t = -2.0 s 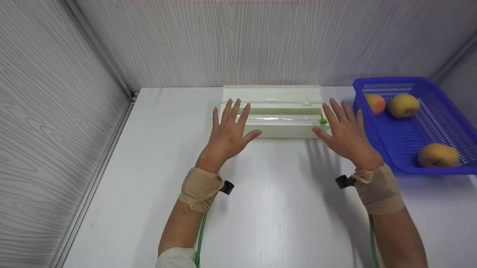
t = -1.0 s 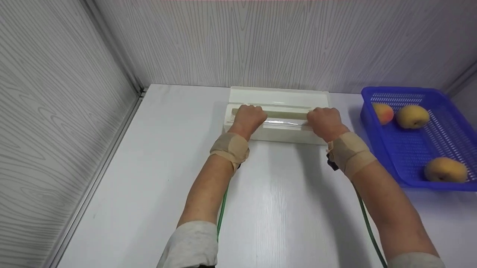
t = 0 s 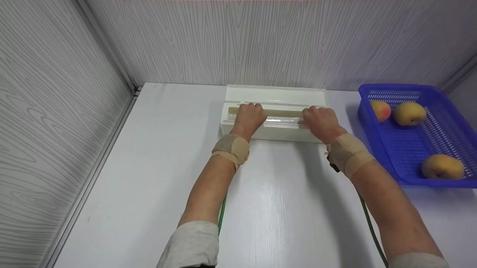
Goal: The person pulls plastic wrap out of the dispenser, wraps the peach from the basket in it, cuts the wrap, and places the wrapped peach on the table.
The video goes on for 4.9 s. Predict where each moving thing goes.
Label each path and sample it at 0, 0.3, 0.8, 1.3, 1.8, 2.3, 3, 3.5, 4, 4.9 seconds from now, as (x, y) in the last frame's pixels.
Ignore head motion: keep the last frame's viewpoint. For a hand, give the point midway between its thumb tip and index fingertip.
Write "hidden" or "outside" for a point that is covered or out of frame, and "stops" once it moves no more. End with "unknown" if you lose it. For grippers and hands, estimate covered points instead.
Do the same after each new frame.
left hand: (251, 110) (252, 109) (254, 111) (254, 110) (256, 110) (253, 106) (264, 105) (263, 105) (255, 107) (242, 112)
right hand: (305, 115) (310, 108) (311, 109) (311, 111) (311, 112) (313, 111) (313, 110) (315, 108) (315, 103) (318, 100)

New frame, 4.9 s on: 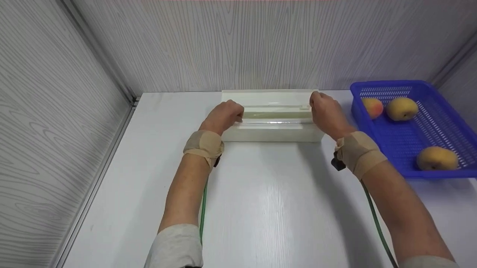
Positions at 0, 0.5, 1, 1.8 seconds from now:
clear plastic wrap: (277, 119) (276, 115) (276, 112) (275, 107)
left hand: (237, 116) (236, 108) (234, 102) (231, 93)
right hand: (310, 100) (313, 98) (315, 94) (316, 90)

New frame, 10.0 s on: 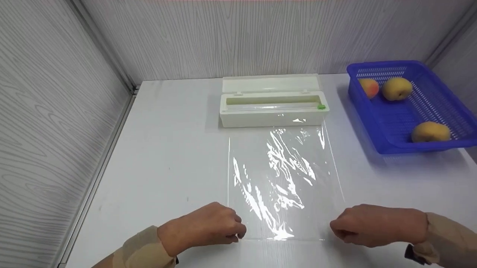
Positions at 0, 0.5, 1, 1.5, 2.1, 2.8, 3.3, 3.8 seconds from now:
left hand: (233, 235) (234, 234) (230, 241) (228, 253) (226, 250) (254, 205) (277, 178) (285, 168)
right hand: (343, 234) (331, 241) (328, 243) (332, 249) (337, 248) (333, 220) (347, 162) (391, 121)

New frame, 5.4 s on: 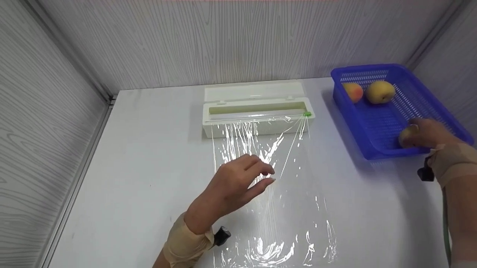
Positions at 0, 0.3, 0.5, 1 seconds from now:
yellow peach with red blush: (412, 136) (411, 136) (410, 136) (414, 126)
right hand: (403, 128) (404, 129) (403, 129) (409, 118)

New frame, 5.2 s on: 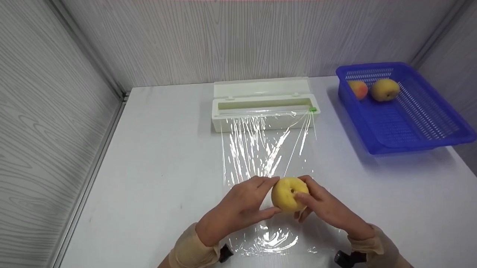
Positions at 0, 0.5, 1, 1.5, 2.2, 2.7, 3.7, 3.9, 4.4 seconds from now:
clear plastic wrap: (274, 173) (274, 173) (274, 173) (274, 173) (277, 184) (279, 183) (276, 173) (286, 177) (285, 176)
yellow peach with red blush: (289, 194) (283, 220) (280, 224) (280, 225) (280, 224) (280, 224) (269, 192) (265, 176) (265, 176)
left hand: (278, 191) (276, 221) (273, 223) (256, 240) (256, 236) (255, 233) unknown
right hand: (288, 186) (282, 215) (279, 216) (284, 212) (301, 245) (295, 242) (296, 234) stops

